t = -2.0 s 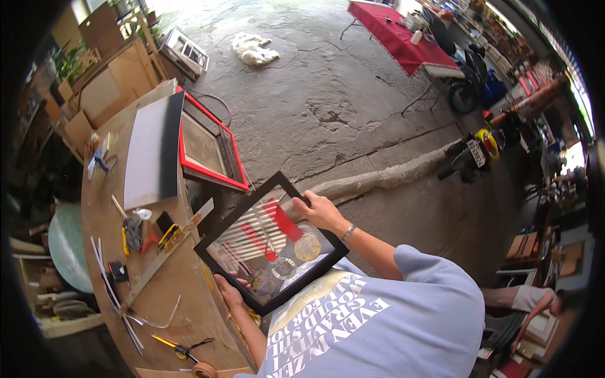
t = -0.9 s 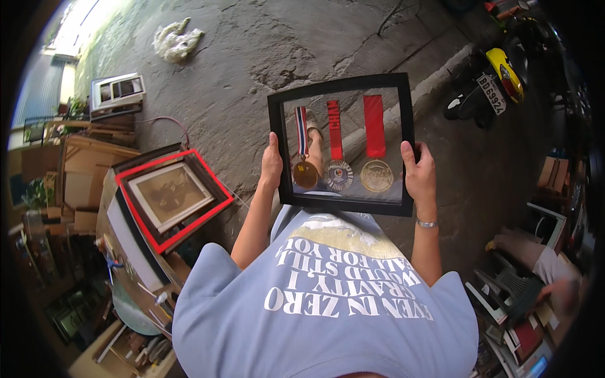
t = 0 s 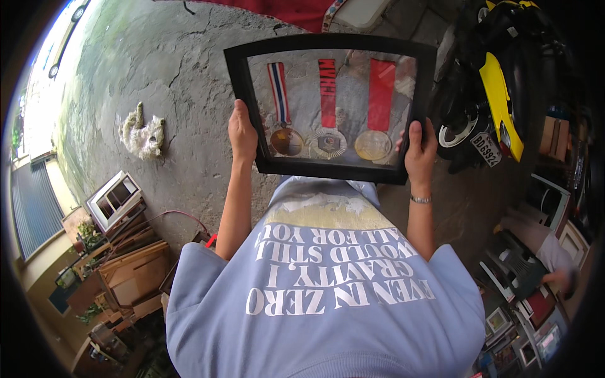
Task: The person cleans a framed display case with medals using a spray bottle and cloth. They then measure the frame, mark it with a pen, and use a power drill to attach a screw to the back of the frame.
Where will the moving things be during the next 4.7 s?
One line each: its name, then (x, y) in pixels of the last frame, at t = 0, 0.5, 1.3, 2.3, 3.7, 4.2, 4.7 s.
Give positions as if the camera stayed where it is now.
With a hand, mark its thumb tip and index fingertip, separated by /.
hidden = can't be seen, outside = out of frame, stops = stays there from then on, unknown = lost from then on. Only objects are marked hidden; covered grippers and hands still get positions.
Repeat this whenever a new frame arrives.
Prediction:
black framed medal display case: (331, 107) (346, 13) outside outside stops
left hand: (237, 105)/(258, 117) outside/(282, 11) outside (291, 19)/(303, 6) outside outside outside
right hand: (415, 126)/(409, 130) (413, 32)/(408, 42) (371, 6)/(373, 24) outside outside outside outside

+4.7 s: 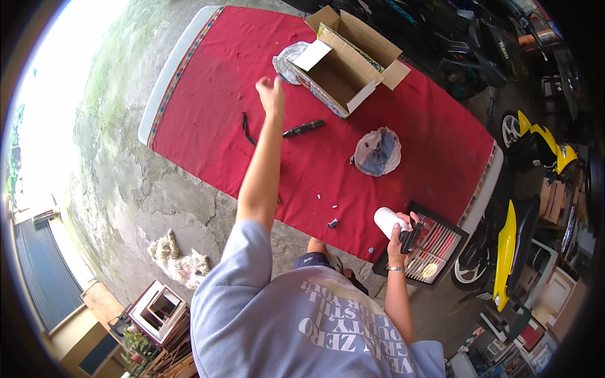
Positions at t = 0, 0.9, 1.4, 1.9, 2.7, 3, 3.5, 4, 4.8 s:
white spray bottle with black trigger: (394, 226) (366, 258) (379, 308) (391, 239) (393, 207) stops
light grey round cloth: (289, 62) (297, 165) (330, 245) (256, 281) (374, 262) (380, 273) (393, 286) (465, 251) (412, 209)
left hand: (283, 78)/(268, 78) (262, 180)/(271, 151) (299, 265)/(304, 228) (288, 235)/(278, 216) (364, 240)/(362, 235) (375, 257)/(387, 249) (379, 280)/(389, 275) (370, 263)/(368, 247) (370, 256)/(395, 224)
right hand: (397, 224)/(411, 212) (359, 247)/(362, 238) (367, 296)/(370, 290) (366, 229)/(378, 208) (382, 268)/(388, 265) (362, 295)/(380, 275) (382, 306)/(395, 284) (465, 253)/(466, 249) (402, 216)/(412, 203)

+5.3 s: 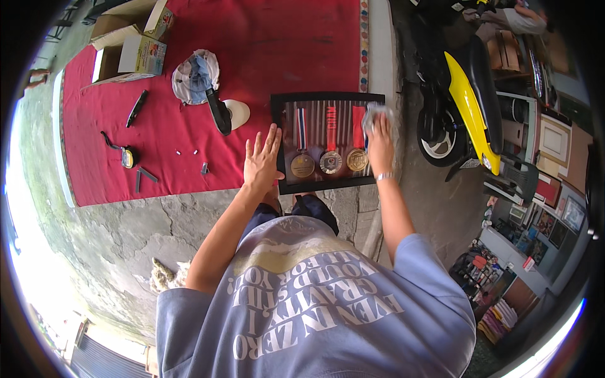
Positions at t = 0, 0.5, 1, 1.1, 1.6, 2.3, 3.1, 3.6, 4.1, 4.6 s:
light grey round cloth: (377, 121) (375, 104) (329, 186) (317, 190) (302, 186) (326, 187) (312, 185) (286, 115) (284, 124) (286, 149)
left hand: (279, 178)/(277, 129) (277, 177)/(276, 128) (272, 174)/(274, 126) (271, 174)/(273, 126) (271, 172)/(274, 124) (277, 173)/(277, 126) (250, 172)/(247, 161) (229, 207)/(227, 202) (232, 203)/(231, 197) (254, 194)/(252, 184)
right hand: (368, 131)/(376, 116) (371, 116)/(378, 98) (321, 201)/(325, 183) (312, 201)/(314, 185) (295, 193)/(296, 183) (326, 198)/(324, 183) (304, 197)/(309, 180) (274, 130)/(276, 110) (273, 136)/(273, 118) (276, 160)/(275, 139)

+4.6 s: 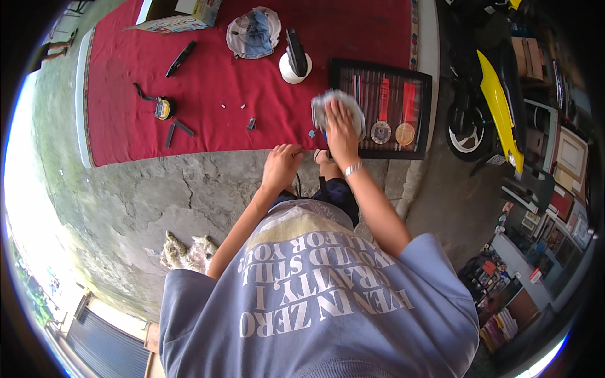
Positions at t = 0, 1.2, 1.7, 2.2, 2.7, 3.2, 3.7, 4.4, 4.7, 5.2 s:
black framed medal display case: (380, 110) (380, 110) (380, 110) (379, 109) (380, 112) (384, 112) (411, 98) (409, 91) (388, 87) (393, 118)
light grey round cloth: (337, 114) (355, 136) (351, 108) (429, 148) (422, 136) (421, 132) (469, 128) (428, 136) (424, 148) (409, 48)
left hand: (301, 156)/(299, 146) (321, 125)/(313, 120) (319, 124)/(311, 119) (319, 126)/(310, 120) (324, 117)/(317, 122) (329, 107)/(322, 117) (333, 114)/(346, 123) (379, 9)/(400, 25) (369, 8)/(391, 44) (383, 16)/(392, 36)
right hand: (325, 124)/(328, 103) (348, 148)/(342, 132) (346, 119)/(345, 102) (428, 147)/(425, 147) (422, 128)/(417, 131) (426, 116)/(416, 121) (465, 130)/(469, 112) (420, 155)/(442, 116) (404, 171)/(449, 125) (396, 79)/(403, 44)

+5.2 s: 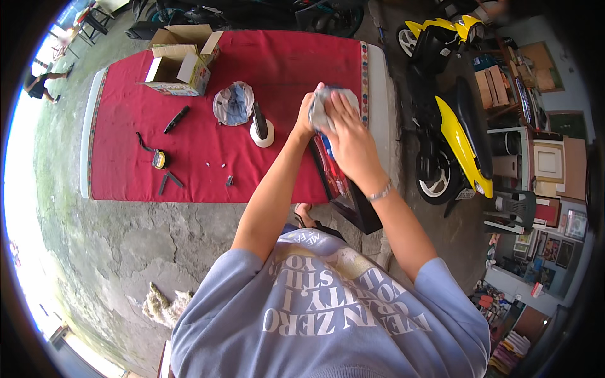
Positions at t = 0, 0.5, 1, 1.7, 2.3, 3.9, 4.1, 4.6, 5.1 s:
black framed medal display case: (339, 168) (341, 171) (338, 166) (342, 169) (336, 172) (328, 131) (329, 128) (319, 126) (320, 130)
light grey round cloth: (333, 109) (333, 111) (337, 126) (322, 103) (313, 96) (356, 129) (344, 115) (336, 128) (330, 119)
left hand: (321, 86)/(331, 101) (319, 81)/(338, 102) (316, 82)/(333, 106) (329, 94)/(337, 97) (330, 97)/(333, 95) (298, 120)/(306, 127) (298, 89)/(301, 87) (303, 69)/(314, 74) (302, 67)/(310, 73)
right hand: (325, 134)/(328, 106) (340, 130)/(343, 107) (343, 142)/(345, 119) (323, 121)/(329, 90) (316, 116)/(321, 88) (350, 142)/(373, 121) (340, 128)/(361, 108) (327, 142)/(337, 112) (326, 137)/(335, 110)

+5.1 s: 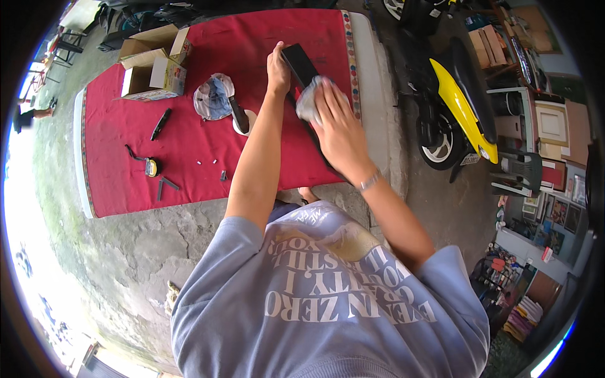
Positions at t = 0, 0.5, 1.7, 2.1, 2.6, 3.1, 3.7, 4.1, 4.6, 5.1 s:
black framed medal display case: (310, 109) (314, 116) (338, 126) (329, 120) (330, 132) (336, 126) (323, 111) (325, 117) (317, 108) (329, 139)
light grey round cloth: (316, 100) (363, 193) (351, 89) (349, 131) (300, 61) (380, 197) (356, 174) (358, 129) (335, 113) (295, 64)
left hand: (280, 46)/(290, 51) (266, 44)/(292, 55) (303, 49)/(325, 58) (301, 51)/(321, 64) (313, 64)/(314, 49) (280, 63)/(299, 65) (272, 64)/(290, 68) (293, 104)/(307, 112) (294, 42)/(313, 54) (297, 53)/(305, 50)
right hand: (314, 120)/(319, 89) (361, 198)/(352, 196) (347, 106)/(368, 79) (350, 147)/(356, 110) (309, 81)/(313, 50) (374, 208)/(388, 184) (342, 173)/(370, 154) (353, 141)/(379, 118) (334, 133)/(348, 101) (300, 80)/(303, 53)

